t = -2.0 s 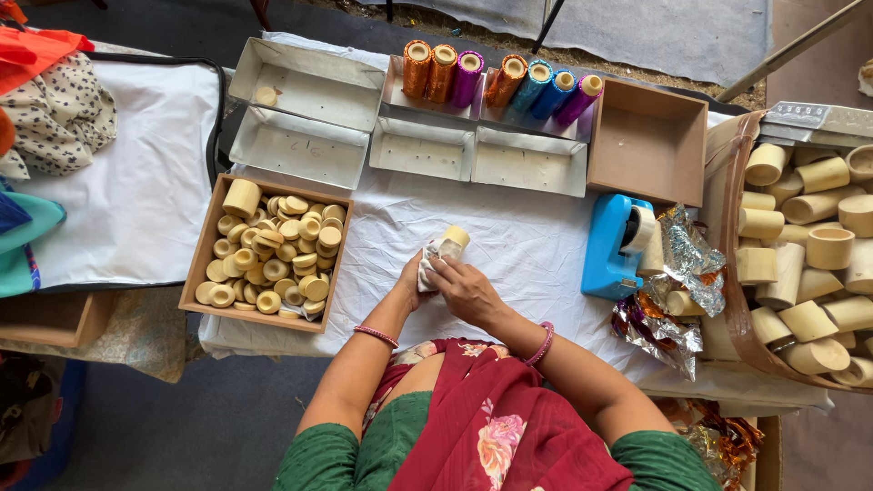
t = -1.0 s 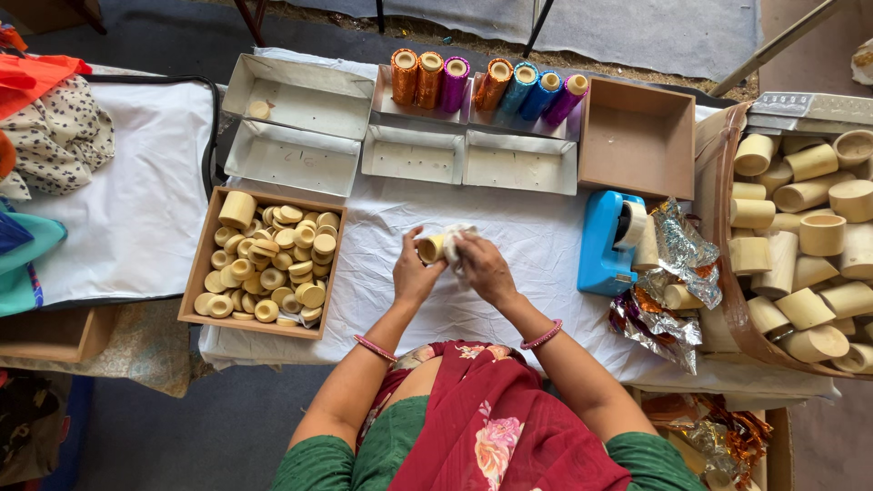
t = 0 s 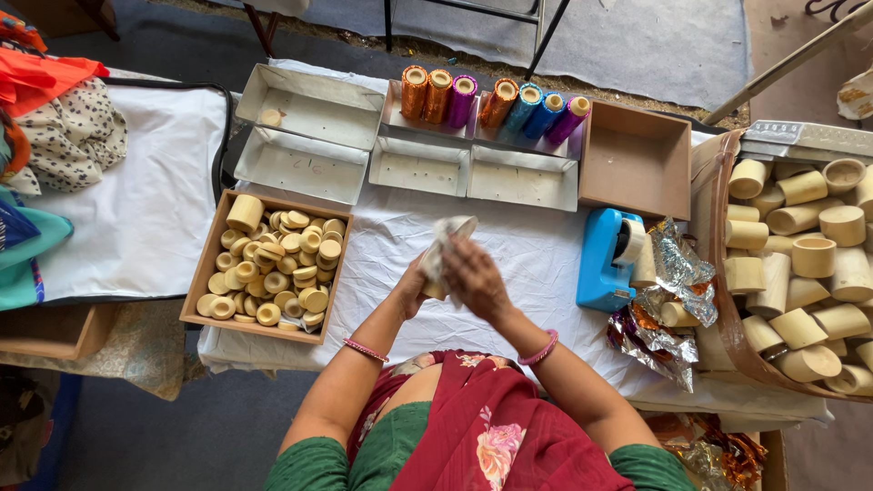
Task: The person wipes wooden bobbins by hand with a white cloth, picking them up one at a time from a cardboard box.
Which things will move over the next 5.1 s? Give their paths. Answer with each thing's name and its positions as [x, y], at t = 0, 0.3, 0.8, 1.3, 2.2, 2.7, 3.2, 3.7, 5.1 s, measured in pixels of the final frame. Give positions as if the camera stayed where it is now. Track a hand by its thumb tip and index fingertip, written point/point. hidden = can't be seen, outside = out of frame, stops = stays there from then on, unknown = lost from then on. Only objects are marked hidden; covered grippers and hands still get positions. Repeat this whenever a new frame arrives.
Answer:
pale wooden cylindrical bobbin: [438, 280] [446, 269] [445, 283] [454, 272] [440, 258] [443, 267] [446, 257] [449, 251] [448, 271]
small white wiping cloth: [446, 247] [467, 261] [475, 248] [487, 295] [472, 290] [467, 250] [461, 265] [453, 240] [468, 267]
left hand: [429, 250]/[446, 250] [463, 276]/[448, 249] [438, 262]/[449, 264] [464, 289]/[453, 239] [427, 258]/[435, 230] [437, 280]/[443, 249] [461, 276]/[434, 218] [450, 252]/[449, 225] [445, 250]/[434, 238]
right hand: [443, 272]/[444, 250] [462, 252]/[466, 239] [479, 260]/[473, 243] [476, 266]/[464, 267] [478, 258]/[471, 264] [469, 270]/[467, 249] [479, 258]/[464, 244] [453, 260]/[470, 222] [461, 274]/[462, 267]

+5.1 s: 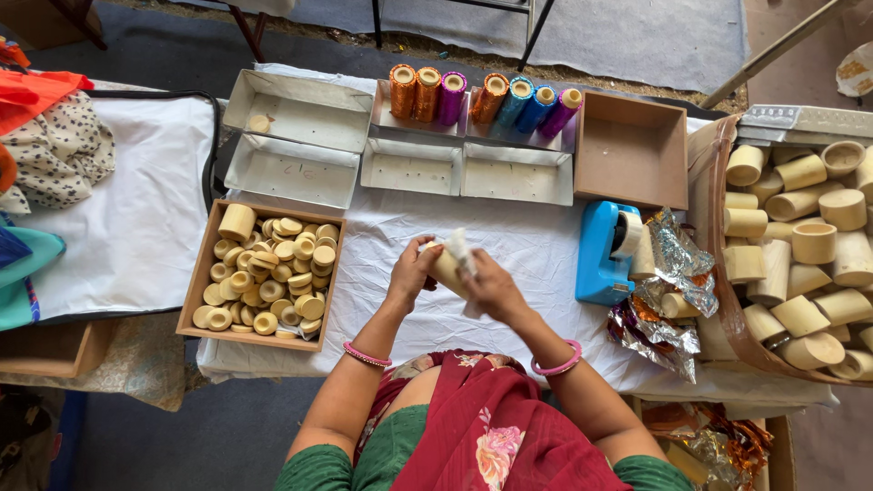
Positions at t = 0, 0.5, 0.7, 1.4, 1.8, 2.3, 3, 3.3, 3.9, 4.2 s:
small white wiping cloth: [465, 265] [461, 280] [489, 255] [441, 255] [479, 242] [473, 243] [465, 246] [447, 262] [472, 247] [460, 249]
left hand: [441, 248]/[430, 236] [431, 246]/[432, 237] [440, 254]/[434, 247] [428, 257]/[439, 262] [434, 258]/[441, 260] [434, 259]/[441, 265] [432, 259]/[438, 261] [429, 255]/[434, 258] [431, 257]/[438, 261] [431, 257]/[440, 270]
right hand: [459, 272]/[460, 264] [454, 279]/[452, 271] [473, 260]/[474, 259] [436, 280]/[443, 258] [491, 251]/[492, 231] [447, 264]/[444, 238] [456, 261]/[451, 253] [454, 276]/[440, 262] [460, 261]/[455, 250] [456, 265]/[452, 251]

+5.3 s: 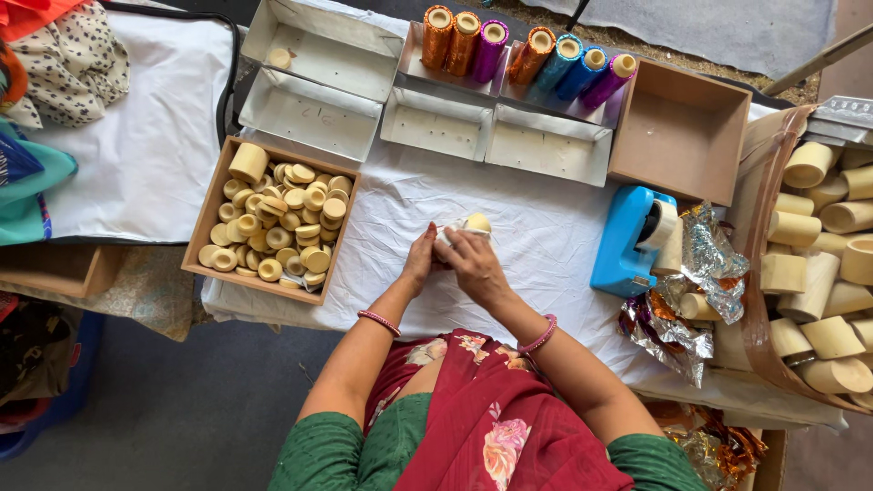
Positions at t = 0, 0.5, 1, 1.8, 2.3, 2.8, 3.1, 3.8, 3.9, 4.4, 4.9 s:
pale wooden cylindrical bobbin: [471, 232] [459, 246] [471, 247] [459, 232] [458, 244] [453, 244] [453, 249] [448, 236] stops
small white wiping cloth: [452, 239] [482, 228] [488, 240] [475, 260] [473, 244] [463, 240] [467, 242] [469, 251] [463, 254] [459, 254] [467, 256]
left hand: [429, 221]/[449, 233] [453, 241]/[448, 226] [473, 272]/[462, 213] [435, 227]/[437, 226] [448, 235]/[456, 243] [435, 237]/[445, 243] [439, 237]/[452, 248] [453, 258]/[444, 223] [451, 252]/[447, 217] [443, 245]/[446, 219] [443, 247]/[450, 224]
right hand: [457, 254]/[441, 241] [481, 246]/[474, 227] [475, 256]/[473, 241] [478, 262]/[472, 251] [477, 235]/[471, 217] [459, 258]/[444, 240] [467, 242]/[459, 224] [475, 244]/[466, 230] [469, 252]/[459, 236] [461, 254]/[454, 239] [468, 252]/[462, 236]

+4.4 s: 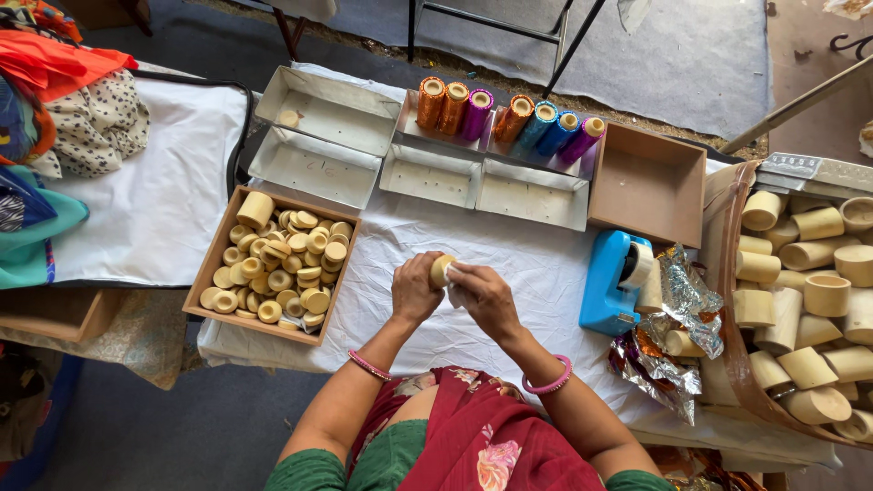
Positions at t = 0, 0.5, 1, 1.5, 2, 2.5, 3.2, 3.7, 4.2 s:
pale wooden cylindrical bobbin: [441, 270] [443, 274] [452, 278] [452, 283] [453, 285] [464, 287] [453, 288] [450, 277] [451, 269]
small white wiping cloth: [454, 285] [462, 288] [472, 289] [467, 289] [465, 294] [483, 300] [469, 277] [474, 278] [468, 266]
left hand: [439, 280]/[442, 255] [439, 282]/[445, 260] [443, 290]/[453, 262] [448, 291]/[447, 268] [459, 298]/[442, 271] [463, 309]/[451, 279] [439, 256]/[446, 260] [441, 258]/[440, 244] [439, 254]/[421, 233]
right hand: [456, 286]/[449, 272] [462, 284]/[457, 269] [472, 276]/[467, 266] [471, 285]/[465, 279] [474, 286]/[467, 274] [490, 279]/[481, 266] [458, 288]/[453, 272] [480, 277]/[473, 262] [452, 305]/[448, 291]

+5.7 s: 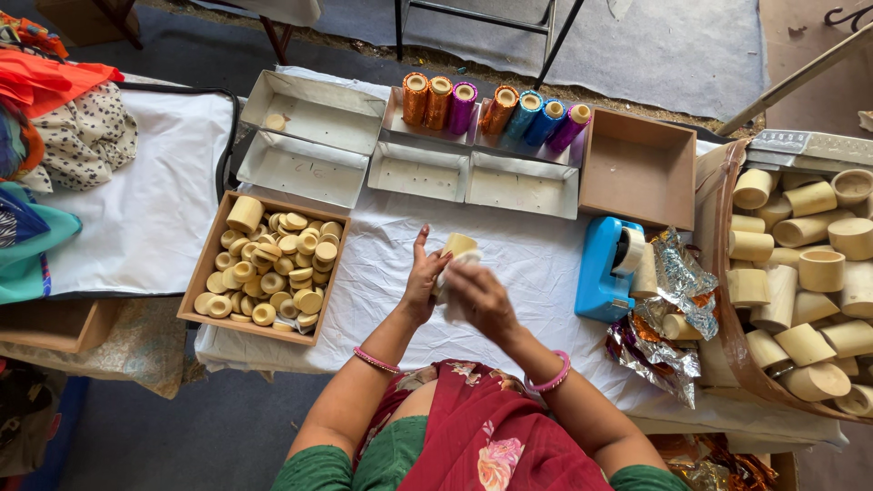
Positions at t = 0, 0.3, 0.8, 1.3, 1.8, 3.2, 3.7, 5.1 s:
pale wooden cylindrical bobbin: [456, 259] [448, 262] [451, 262] [456, 283] [450, 275] [458, 268] [459, 267] [458, 274]
small white wiping cloth: [457, 281] [462, 258] [459, 266] [469, 265] [457, 259] [454, 289] [444, 286] [455, 275]
left hand: [446, 255]/[421, 230] [439, 249]/[432, 231] [434, 246]/[447, 236] [445, 258]/[460, 256] [441, 258]/[451, 247] [444, 254]/[461, 257] [444, 263]/[458, 261] [445, 260]/[466, 267]
right hand: [451, 292]/[446, 273] [448, 291]/[446, 269] [446, 305]/[437, 293] [457, 287]/[456, 263] [448, 283]/[453, 257] [448, 303]/[444, 299] [464, 295]/[457, 280] [464, 282]/[461, 264]

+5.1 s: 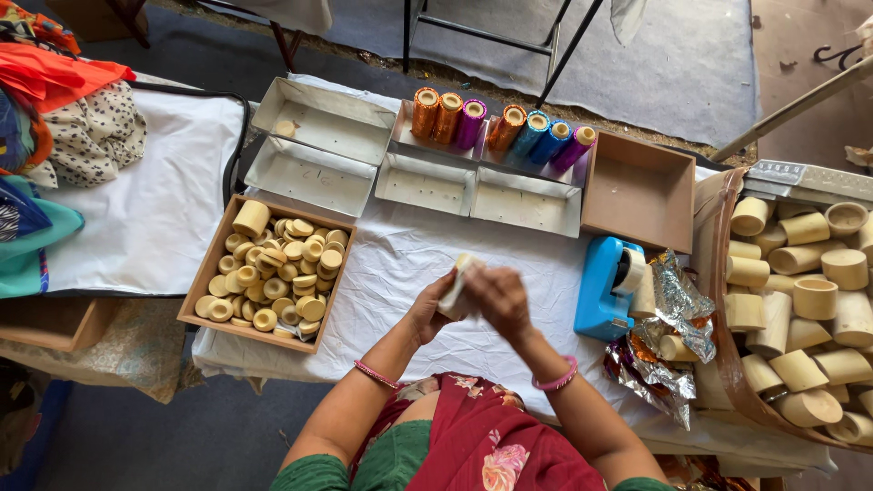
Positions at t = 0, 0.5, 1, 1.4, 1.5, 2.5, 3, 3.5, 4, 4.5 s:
small white wiping cloth: [457, 285] [471, 264] [451, 292] [444, 302] [443, 304] [474, 259] [462, 272] [475, 276] [467, 282] [462, 293]
left hand: [446, 270]/[467, 277] [455, 272]/[466, 270] [441, 269]/[463, 273] [438, 268]/[459, 273] [436, 270]/[465, 282] [444, 274]/[461, 284] [447, 273]/[463, 280] [468, 304]/[462, 280] [446, 294]/[450, 266] [444, 288]/[442, 263]
right hand: [465, 292]/[464, 274] [470, 279]/[472, 261] [455, 302]/[453, 292] [448, 312]/[445, 302] [447, 315]/[443, 305] [468, 281]/[467, 269] [469, 287]/[464, 278] [477, 278]/[475, 264] [470, 286]/[467, 274] [464, 299]/[459, 290]

